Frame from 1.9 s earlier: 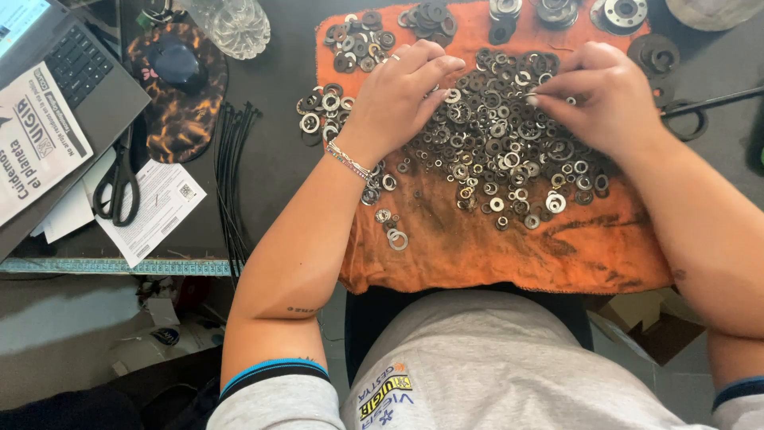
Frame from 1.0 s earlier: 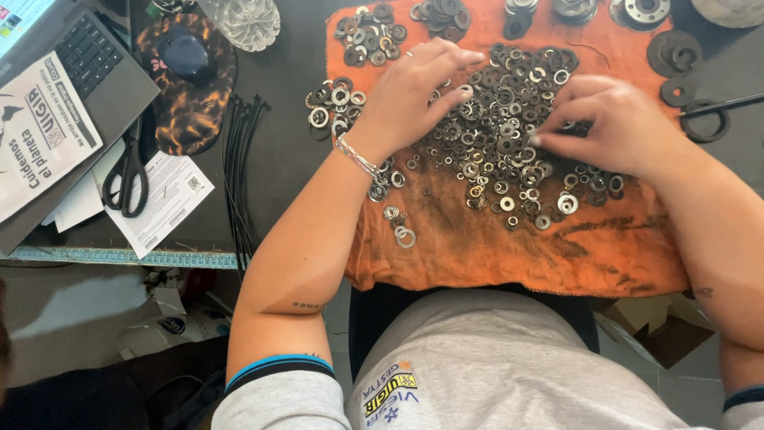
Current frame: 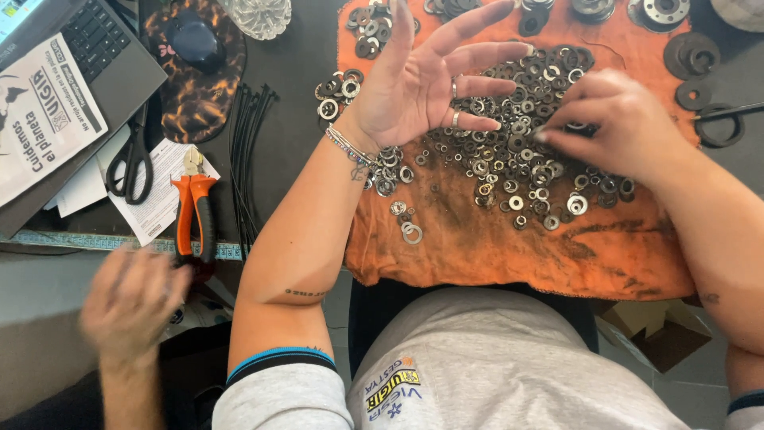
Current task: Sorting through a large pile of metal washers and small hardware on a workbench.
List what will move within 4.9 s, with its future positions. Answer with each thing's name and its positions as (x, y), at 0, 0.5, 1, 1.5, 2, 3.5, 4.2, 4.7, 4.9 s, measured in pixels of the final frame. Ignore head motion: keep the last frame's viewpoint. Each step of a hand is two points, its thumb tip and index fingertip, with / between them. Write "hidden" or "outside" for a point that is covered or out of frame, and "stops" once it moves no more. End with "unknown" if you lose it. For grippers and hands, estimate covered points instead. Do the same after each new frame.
small bunch of metal washers: (578, 127) (596, 101) (584, 121) (589, 120) (559, 138) (538, 156) (575, 130) (608, 135) (596, 115)
left hand: (396, 14)/(506, 9) (397, 14)/(504, 3) (397, 17)/(510, 9) (490, 125)/(514, 89) (485, 118)/(509, 85) (486, 119)/(512, 91) (485, 147)/(508, 83) (496, 108)/(521, 66) (496, 111)/(520, 73)
right hand: (538, 141)/(550, 128) (573, 104)/(583, 99) (551, 125)/(564, 118) (552, 132)/(559, 121) (524, 141)/(538, 132) (502, 158)/(520, 152) (536, 136)/(552, 130) (576, 162)/(580, 154) (562, 122)/(578, 111)

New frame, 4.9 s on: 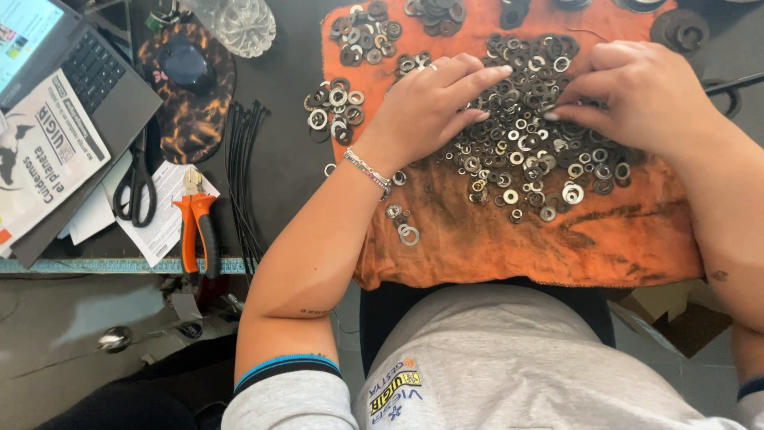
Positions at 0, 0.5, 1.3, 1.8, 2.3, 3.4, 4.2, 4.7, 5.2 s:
small bunch of metal washers: (585, 104) (573, 127) (562, 156) hidden hidden (561, 130) hidden hidden hidden
left hand: (482, 109)/(502, 70) (482, 117)/(506, 80) (476, 118)/(504, 82) (496, 151)/(523, 93) (497, 136)/(523, 93) (469, 108)/(506, 74) (481, 129)/(514, 72) (469, 116)/(520, 79) (489, 131)/(526, 86)
right hand: (551, 113)/(567, 101) (538, 146)/(548, 134) (536, 183)/(546, 169) (535, 159)/(545, 151) (545, 116)/(559, 117) (530, 138)/(542, 133) (563, 81)/(576, 72) (565, 80)/(578, 71) (588, 60)/(598, 53)

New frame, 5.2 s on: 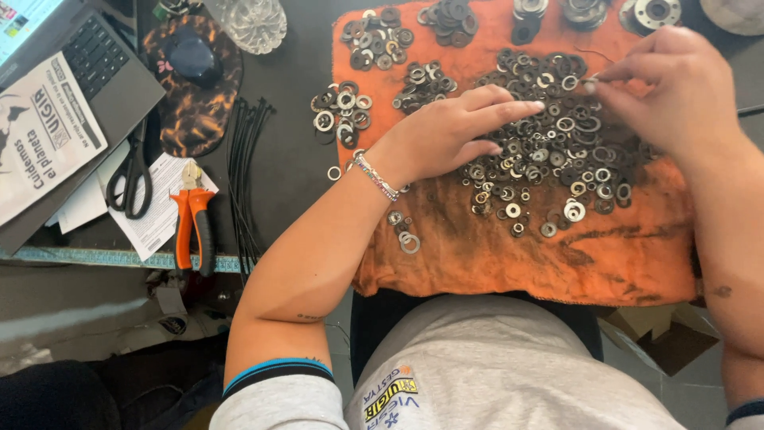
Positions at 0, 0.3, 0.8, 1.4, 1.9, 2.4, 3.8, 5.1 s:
small bunch of metal washers: hidden hidden (591, 103) (571, 136) (573, 137) (574, 137) (585, 110) (583, 109)
left hand: (495, 147)/(535, 106) (493, 133)/(531, 101) (480, 123)/(525, 92) (461, 83)/(489, 42) (487, 138)/(525, 93) (484, 157)/(530, 106) (400, 158)/(435, 121) (451, 127)/(475, 81)
right hand: (593, 85)/(603, 78) (579, 121)/(587, 106) (559, 93)/(569, 93) (534, 144)/(540, 134) (523, 145)/(530, 139) (538, 136)/(551, 133) (551, 105)/(561, 102) (554, 112)/(562, 107)

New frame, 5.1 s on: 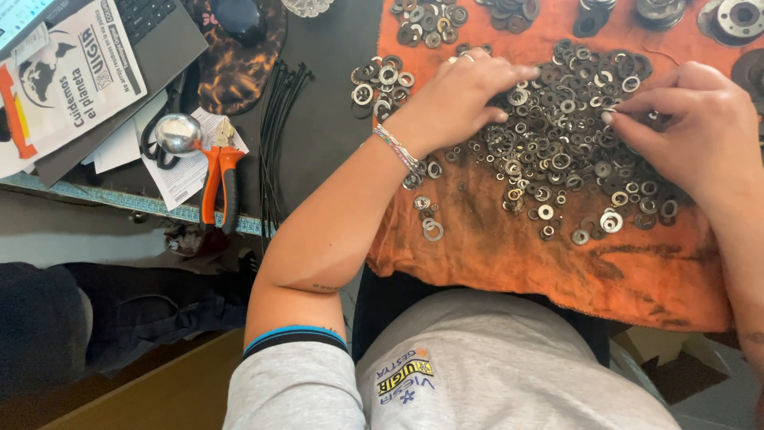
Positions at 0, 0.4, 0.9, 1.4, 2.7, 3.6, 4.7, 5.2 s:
left hand: (499, 118)/(535, 72) (470, 79)/(536, 54) (475, 83)/(516, 39) (463, 77)/(521, 52) (452, 52)/(445, 40) (435, 95)/(469, 34) (447, 61)/(474, 33) (432, 61)/(470, 26)

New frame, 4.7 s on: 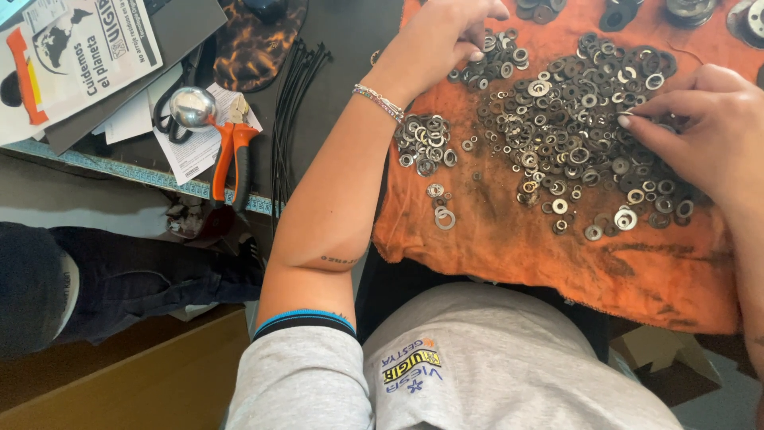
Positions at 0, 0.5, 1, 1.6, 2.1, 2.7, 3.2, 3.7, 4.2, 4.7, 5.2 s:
small bunch of metal washers: (668, 121) (670, 121) (666, 122) hidden hidden (643, 141) (657, 128) stops
left hand: (471, 47)/(501, 19) (454, 47)/(496, 13) (471, 60)/(513, 15) (444, 105)/(453, 101) (457, 115)/(456, 95) (530, 137)/(547, 107) (547, 139)/(554, 118) (542, 146)/(556, 131) (542, 151)/(547, 134) (553, 126)/(546, 119) (486, 41)/(476, 38)
right hand: (625, 116)/(638, 108) (626, 114)/(640, 109) (633, 118)/(643, 115) (632, 113)/(643, 113) (635, 111)/(644, 111) (596, 136)/(608, 131) (611, 126)/(626, 119) stops

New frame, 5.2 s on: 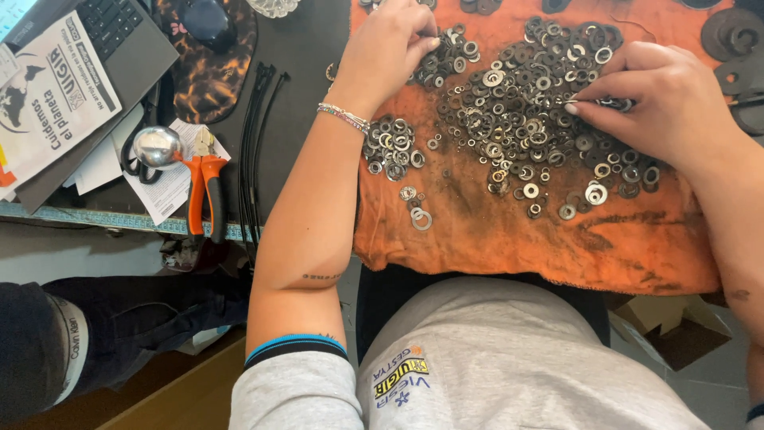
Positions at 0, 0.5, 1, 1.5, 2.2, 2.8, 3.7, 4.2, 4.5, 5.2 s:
left hand: (435, 41)/(425, 40) (471, 62)/(467, 59) (444, 38)/(438, 42) (514, 121)/(510, 117) (523, 121)/(515, 121) (432, 42)/(424, 42) (489, 91)/(482, 77) (472, 85)/(468, 64) (471, 72)/(457, 72) (395, 5)/(392, 4)

